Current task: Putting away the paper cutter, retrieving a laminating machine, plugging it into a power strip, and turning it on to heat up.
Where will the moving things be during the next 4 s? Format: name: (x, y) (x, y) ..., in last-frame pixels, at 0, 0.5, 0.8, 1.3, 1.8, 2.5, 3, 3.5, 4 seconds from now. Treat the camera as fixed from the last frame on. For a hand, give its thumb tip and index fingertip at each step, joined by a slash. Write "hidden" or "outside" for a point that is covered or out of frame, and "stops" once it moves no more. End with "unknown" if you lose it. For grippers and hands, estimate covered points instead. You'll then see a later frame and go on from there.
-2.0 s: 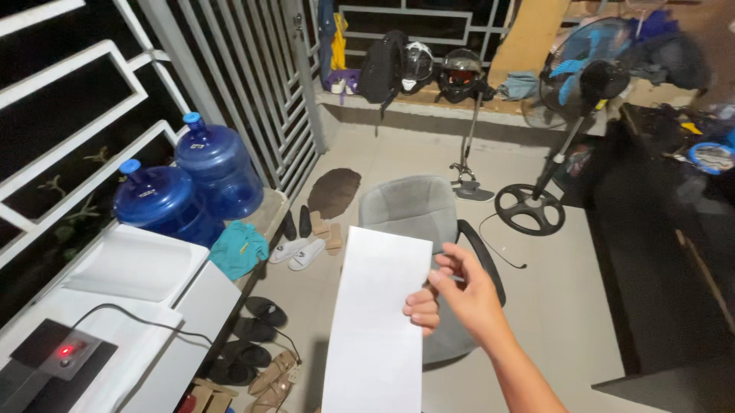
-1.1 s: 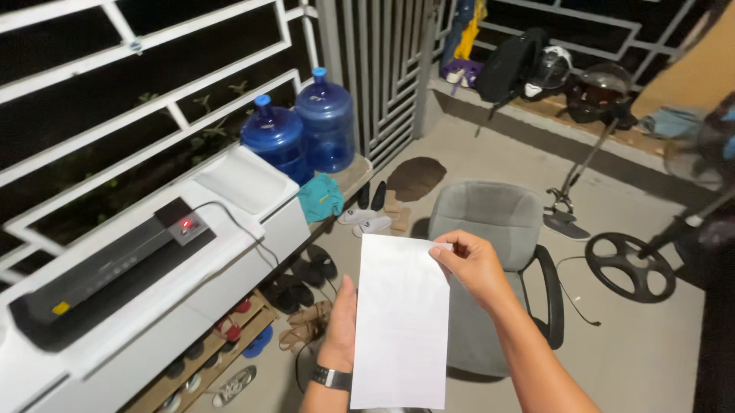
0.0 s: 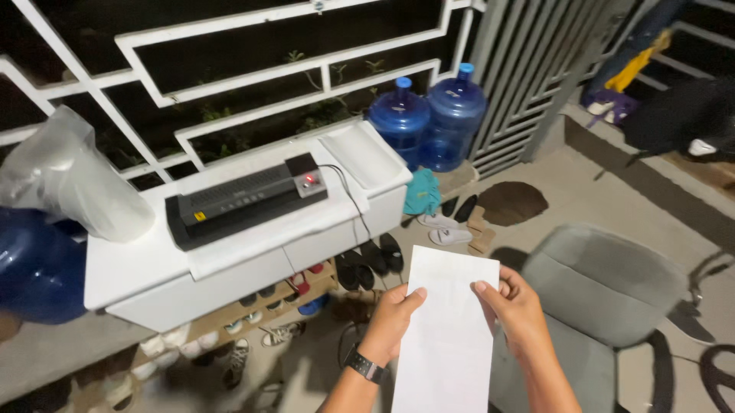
Milk Bar paper flyer with white back: (448, 335) (368, 268) (363, 229) (384, 143) (383, 162) (376, 171) stops
left hand: (427, 297)/(435, 300) (339, 243)/(345, 246) (335, 205)/(343, 206) (352, 135)/(353, 138) (341, 150)/(341, 148) (330, 160)/(333, 158) (333, 162)/(336, 163) stops
right hand: (479, 290)/(483, 278) (389, 286)/(390, 286) (395, 270)/(396, 267) (407, 183)/(410, 184) (404, 188)/(405, 192) (397, 193)/(398, 199) (396, 197)/(403, 204) stops

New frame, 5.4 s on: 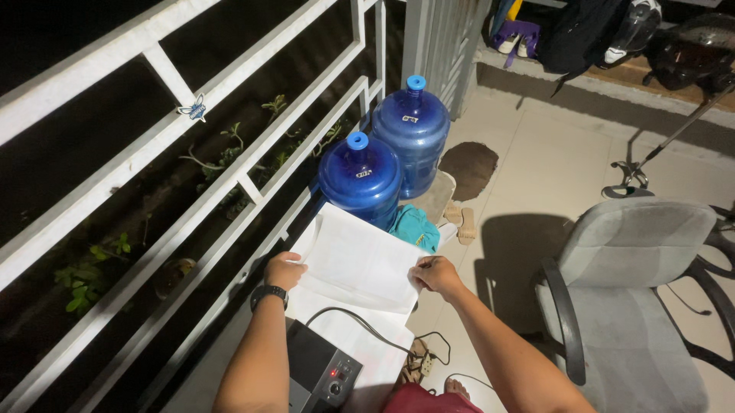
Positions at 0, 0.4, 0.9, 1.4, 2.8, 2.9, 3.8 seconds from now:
Milk Bar paper flyer with white back: (365, 257) (366, 256) (366, 256) (367, 255) (365, 256) (365, 256) (463, 273)
left hand: (312, 270)/(305, 260) (312, 269)/(304, 260) (313, 270)/(305, 261) (313, 269)/(305, 262) (314, 270)/(306, 263) (315, 269)/(307, 261) (456, 213)/(434, 247)
right hand: (410, 275)/(411, 277) (414, 276)/(414, 277) (417, 278)/(418, 278) (420, 278)/(421, 277) (416, 277)/(418, 279) (416, 278)/(417, 279) (498, 305)/(502, 308)

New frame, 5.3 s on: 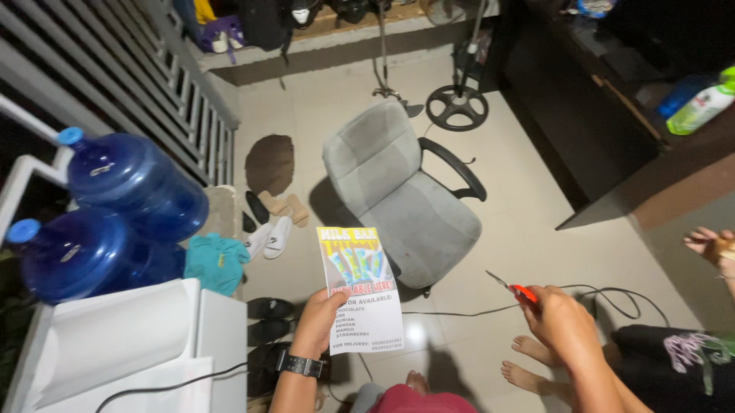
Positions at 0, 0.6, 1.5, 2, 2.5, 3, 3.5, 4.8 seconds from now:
Milk Bar paper flyer with white back: (361, 289) (300, 333) (249, 366) (268, 357) (266, 355) (266, 348) (266, 343) (297, 247)
red-handled scissors: (517, 290) (420, 258) (314, 307) (345, 290) (352, 284) (337, 284) (330, 293) (321, 249)
left hand: (350, 299)/(357, 300) (291, 343)/(302, 340) (243, 374)/(255, 370) (259, 374)/(258, 391) (256, 372)/(267, 373) (249, 372)/(262, 364) (248, 352)/(254, 357) unknown
right hand: (523, 309)/(525, 304) (435, 287)/(440, 270) (344, 311)/(303, 315) (378, 308)/(335, 306) (381, 294)/(342, 303) (350, 310)/(324, 290) (332, 320)/(315, 298) (312, 257)/(312, 242)

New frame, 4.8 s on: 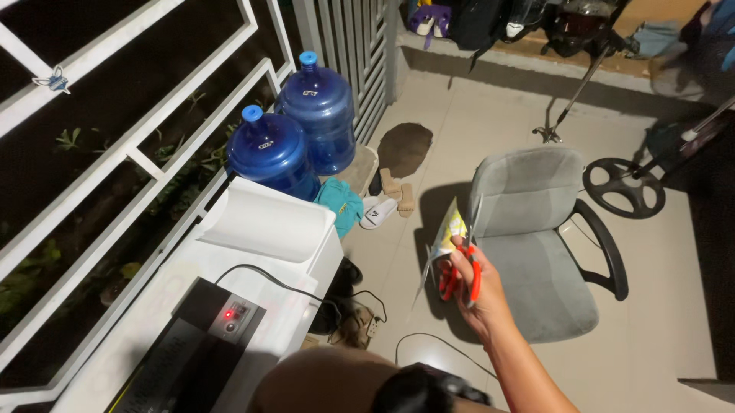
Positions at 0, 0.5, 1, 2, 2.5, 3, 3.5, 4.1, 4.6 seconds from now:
Milk Bar paper flyer with white back: (442, 243) (406, 246) (430, 244) (418, 222) (377, 225) (361, 226) (409, 229) (549, 273) (607, 314)
red-handled scissors: (463, 258) (449, 259) (469, 266) (461, 296) (449, 307) (448, 305) (473, 312) (580, 391) outside
right hand: (454, 261)/(455, 246) (436, 265)/(436, 249) (456, 271)/(455, 251) (452, 305)/(445, 282) (445, 319)/(433, 296) (442, 319)/(431, 295) (469, 325)/(455, 305) (578, 388)/(545, 372) outside/(569, 393)

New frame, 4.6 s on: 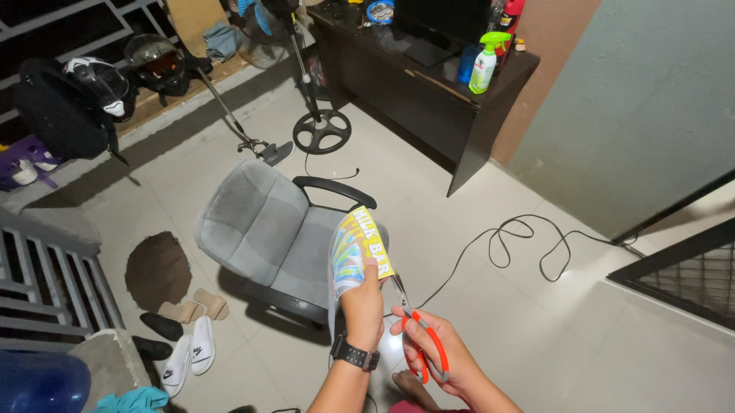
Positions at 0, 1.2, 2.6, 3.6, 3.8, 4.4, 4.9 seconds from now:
Milk Bar paper flyer with white back: (350, 258) (345, 264) (334, 262) (328, 264) stops
red-handled scissors: (412, 320) (405, 318) (394, 315) stops
left hand: (372, 267)/(364, 255) (365, 269)/(357, 258) (351, 267)/(344, 254) (349, 268)/(340, 256) (349, 268)/(340, 257) (348, 271)/(337, 258) (347, 273)/(334, 259)
right hand: (407, 325)/(391, 326) (401, 327)/(387, 335) (388, 325)/(379, 338) (384, 326)/(379, 342) stops

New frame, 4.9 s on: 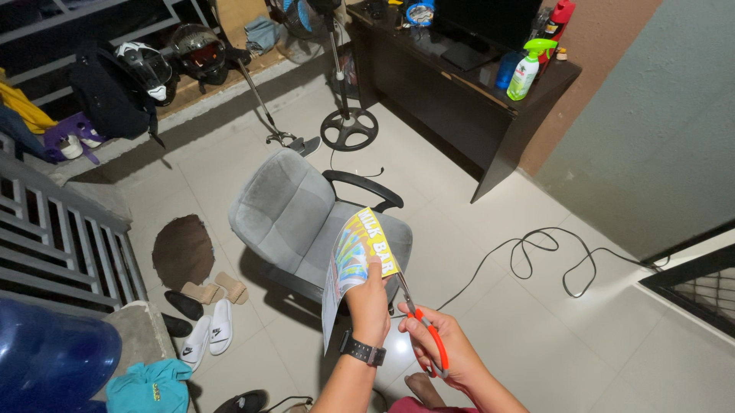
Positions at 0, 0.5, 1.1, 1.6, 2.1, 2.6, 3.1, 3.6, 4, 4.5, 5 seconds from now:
left hand: (376, 265)/(363, 251) (374, 265)/(361, 250) (374, 268)/(365, 253) (373, 269)/(363, 255) (372, 270)/(363, 257) (371, 270)/(361, 257) (370, 272)/(362, 259) (374, 276)/(368, 262) stops
right hand: (407, 324)/(403, 340) (406, 324)/(398, 335) (401, 325)/(391, 320) (401, 327)/(392, 329) (401, 327)/(390, 323) (401, 328)/(390, 321) (399, 331)/(389, 315) stops

